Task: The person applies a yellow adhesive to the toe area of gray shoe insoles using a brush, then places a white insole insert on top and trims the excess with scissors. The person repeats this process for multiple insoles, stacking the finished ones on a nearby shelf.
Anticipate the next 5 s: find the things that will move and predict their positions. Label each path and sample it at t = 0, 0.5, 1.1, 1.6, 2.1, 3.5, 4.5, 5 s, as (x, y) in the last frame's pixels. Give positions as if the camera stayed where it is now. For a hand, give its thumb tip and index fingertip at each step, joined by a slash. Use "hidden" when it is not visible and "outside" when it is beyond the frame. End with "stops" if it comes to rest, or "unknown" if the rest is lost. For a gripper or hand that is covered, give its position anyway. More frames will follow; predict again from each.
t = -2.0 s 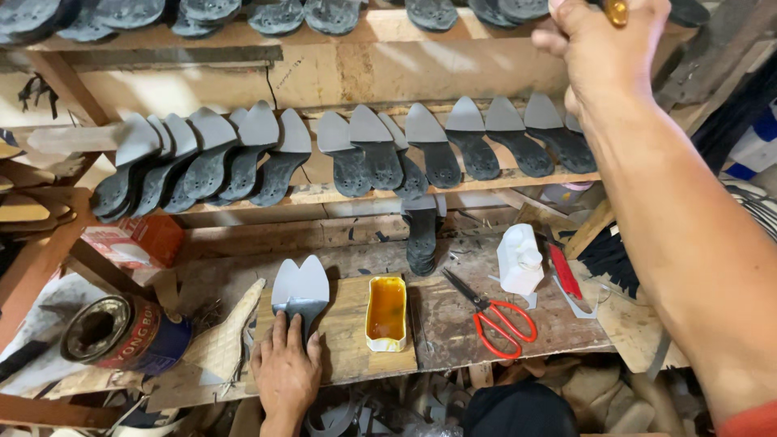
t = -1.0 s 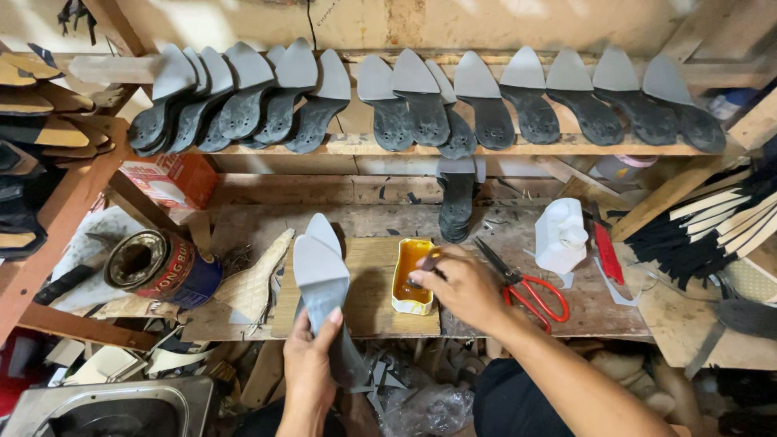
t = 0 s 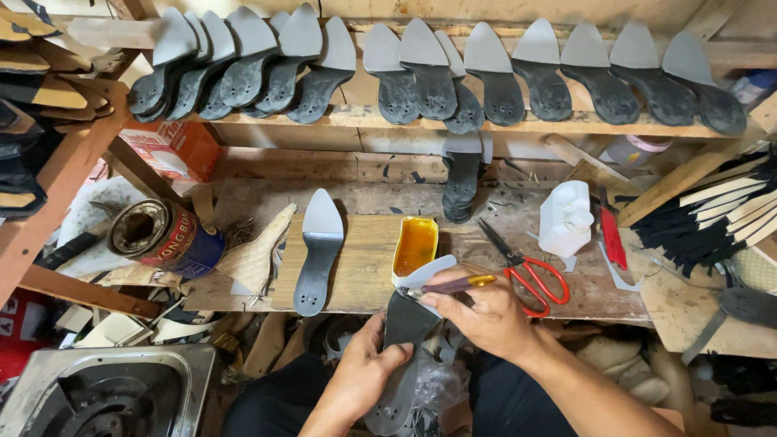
glue brush with brown and yellow handle: (449, 285) (480, 252) (478, 259) (451, 257) (444, 258) (428, 260) stops
dark gray shoe insole: (404, 344) (371, 320) (368, 319) (364, 317) (368, 323) (423, 369) (432, 391) (431, 389)
light gray triangular toe piece: (425, 272) (381, 263) (379, 260) (374, 260) (378, 265) (451, 309) (465, 331) (470, 334)
left hand: (409, 348)/(412, 318) (372, 329)/(375, 305) (369, 327)/(375, 305) (365, 328)/(369, 301) (370, 333)/(373, 305) (422, 374)/(434, 350) (435, 393)/(446, 371) (436, 397)/(448, 372)
right hand: (432, 299)/(432, 288) (463, 259)/(461, 254) (472, 258)/(468, 262) (452, 256)/(445, 260) (457, 254)/(445, 260) (472, 361)/(469, 339) (482, 388)/(480, 370) (488, 388)/(485, 378)

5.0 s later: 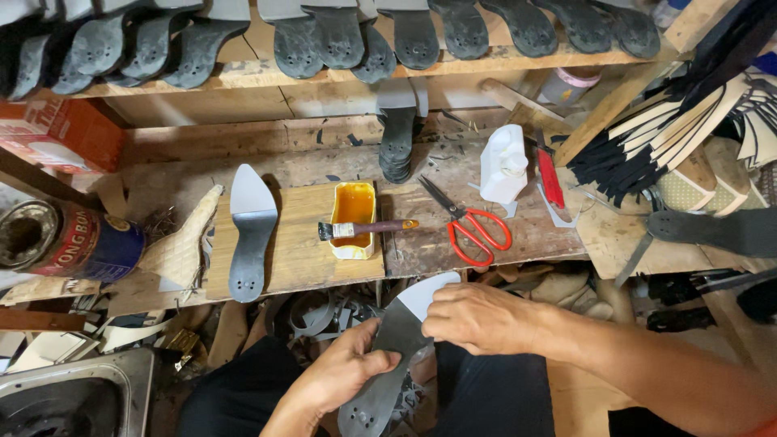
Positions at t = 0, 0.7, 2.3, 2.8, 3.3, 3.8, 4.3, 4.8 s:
dark gray shoe insole: (393, 352) (406, 361) hidden hidden (376, 265) (483, 398) (487, 378) (446, 364)
light gray triangular toe piece: (425, 294) (452, 294) hidden hidden hidden (436, 178) stops
long light gray material strip: hidden hidden outside outside outside outside (560, 431) (563, 409)
left hand: (397, 359)/(408, 333) (402, 358)/(409, 311) unknown
right hand: (446, 341)/(442, 334) (494, 281)/(486, 260) outside outside outside outside (592, 393)/(572, 347) outside/(618, 416)

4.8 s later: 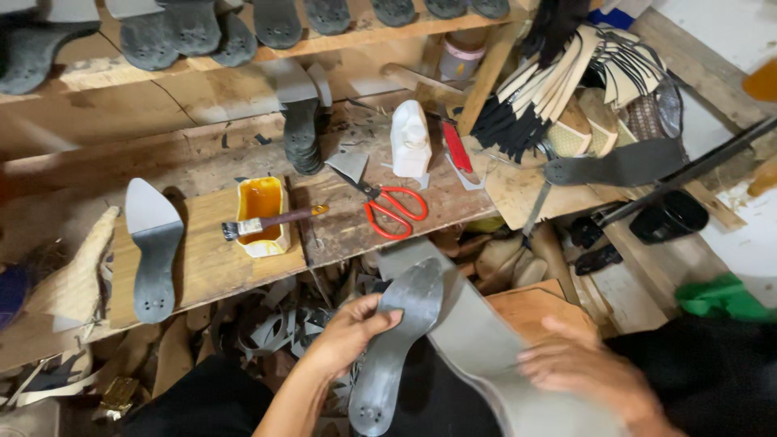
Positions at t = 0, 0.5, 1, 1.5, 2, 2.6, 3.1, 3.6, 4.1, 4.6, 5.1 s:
dark gray shoe insole: (393, 342) (348, 332) (333, 351) (337, 356) (340, 358) (341, 357) (343, 357) (348, 358) (358, 359) (363, 365) (370, 332)
long light gray material strip: (492, 352) (490, 285) (418, 280) (413, 282) (411, 282) (416, 286) (410, 283) (416, 285) (411, 279) (405, 295) (445, 288)
left hand: (398, 316)/(404, 313) (352, 312)/(360, 293) (342, 319)/(356, 293) (348, 318)/(362, 294) (352, 320)/(369, 295) (354, 315)/(371, 295) (355, 297)/(370, 297) (360, 299)/(372, 297) (370, 303)/(376, 309) (383, 311)/(378, 319) (361, 355)/(368, 365)
right hand: (563, 370)/(546, 349) (527, 308)/(514, 287) (461, 288)/(459, 284) (456, 288)/(456, 284) (454, 288)/(453, 284) (458, 290)/(457, 286) (458, 290)/(461, 286) (462, 293)/(466, 289) (441, 292)/(442, 276) (429, 306)/(425, 288) (417, 354)/(414, 341)

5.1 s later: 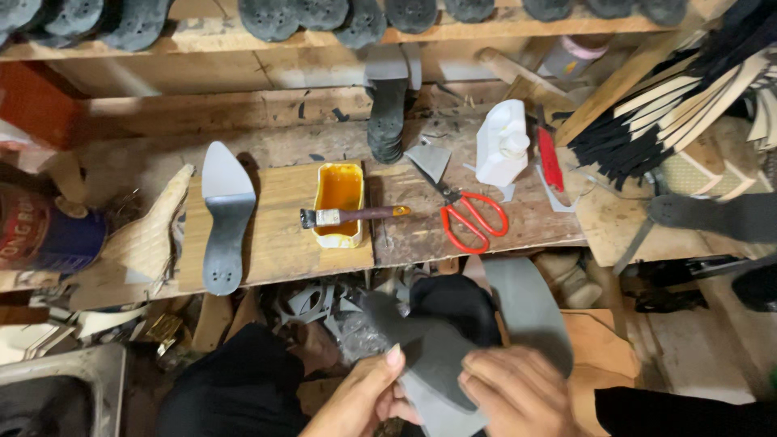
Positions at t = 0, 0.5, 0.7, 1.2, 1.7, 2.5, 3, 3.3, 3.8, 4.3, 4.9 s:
dark gray shoe insole: (419, 344) (414, 378) (421, 376) (418, 296) (417, 288) (415, 285) (414, 288) (413, 292) (413, 296) (412, 299) (461, 349)
long light gray material strip: (522, 328) (531, 381) (535, 385) (493, 339) (505, 313) (520, 309) (520, 309) (520, 307) (522, 306) (520, 300) (553, 294)
red-handled scissors: (459, 203) (459, 203) (459, 203) (453, 202) (494, 206) (490, 409) (485, 409) (477, 399) (475, 390) (470, 395) (546, 293)
left hand: (404, 362)/(407, 372) (425, 432)/(435, 422) (436, 434)/(446, 415) (429, 337)/(436, 323) (429, 321)/(431, 308) (426, 317)/(428, 302) (424, 320)/(426, 307) (424, 325)/(426, 310) (421, 329)/(425, 313) (416, 334)/(421, 316) (425, 379)/(433, 360)
right hand: (470, 382)/(471, 370) (462, 405)/(449, 347) (459, 415)/(443, 358) (461, 232)/(468, 211) (496, 227)/(496, 212) (484, 436)/(474, 425) outside/(477, 432) (469, 426)/(469, 420) (464, 412)/(459, 410) (464, 419)/(461, 417) (505, 319)/(510, 295)

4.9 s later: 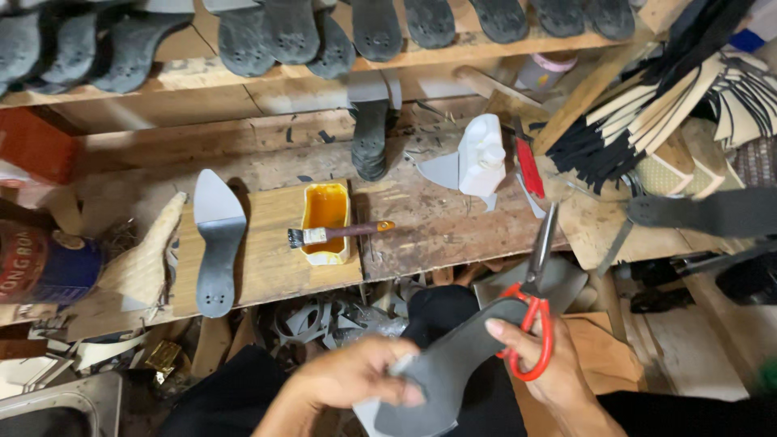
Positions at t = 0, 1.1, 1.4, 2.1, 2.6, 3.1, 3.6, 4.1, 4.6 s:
dark gray shoe insole: (455, 358) (396, 321) (406, 334) (403, 343) (400, 343) (402, 350) (405, 359) (395, 363) (369, 374)
red-handled scissors: (532, 297) (456, 374) (459, 370) (458, 372) (455, 368) (447, 354) (447, 346) (446, 339) (464, 354)
left hand: (419, 390)/(428, 370) (381, 298)/(380, 279) (395, 307)/(396, 289) (397, 315)/(397, 292) (392, 313)/(395, 288) (404, 326)/(407, 304) (408, 334)/(415, 310) (405, 337)/(414, 316) (397, 357)/(405, 343)
right hand: (498, 326)/(502, 302) (453, 391)/(450, 385) (461, 388)/(457, 388) (460, 397)/(450, 390) (463, 405)/(453, 393) (450, 386)/(446, 378) (452, 370)/(445, 377) (457, 363)/(447, 370) (477, 392)/(471, 383)

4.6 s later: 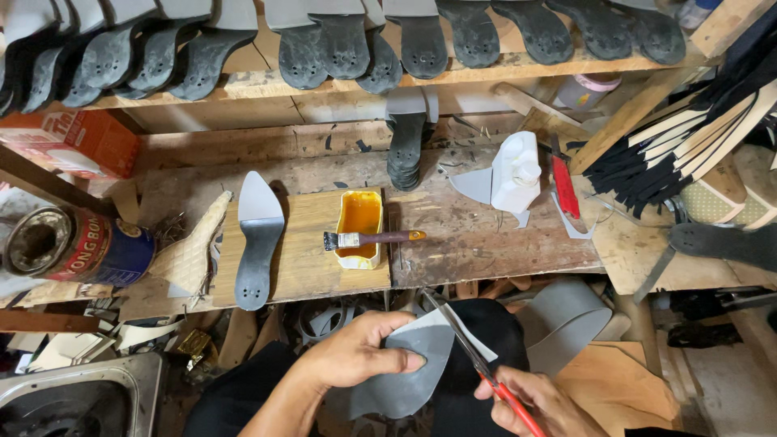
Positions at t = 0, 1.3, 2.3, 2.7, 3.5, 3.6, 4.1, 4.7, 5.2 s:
dark gray shoe insole: (388, 379) (355, 300) (336, 287) (334, 288) (353, 293) (353, 295) (360, 301) (337, 292) (391, 349)
red-handled scissors: (484, 370) (464, 362) (456, 360) (459, 366) (451, 360) (450, 362) (454, 363) (481, 297) (479, 229)
left hand: (417, 365)/(426, 352) (374, 333)/(384, 321) (372, 307)/(361, 286) (368, 312)/(359, 289) (386, 331)/(380, 301) (386, 335)/(380, 305) (388, 349)/(383, 317) (372, 336)/(377, 314) (384, 332)/(395, 304)
right hand: (495, 410)/(490, 401) (472, 388)/(471, 397) (465, 385)/(459, 381) (469, 394)/(460, 387) (458, 385)/(447, 376) (457, 390)/(448, 380) (467, 396)/(460, 387) (475, 309)/(491, 319) (474, 256)/(483, 248)

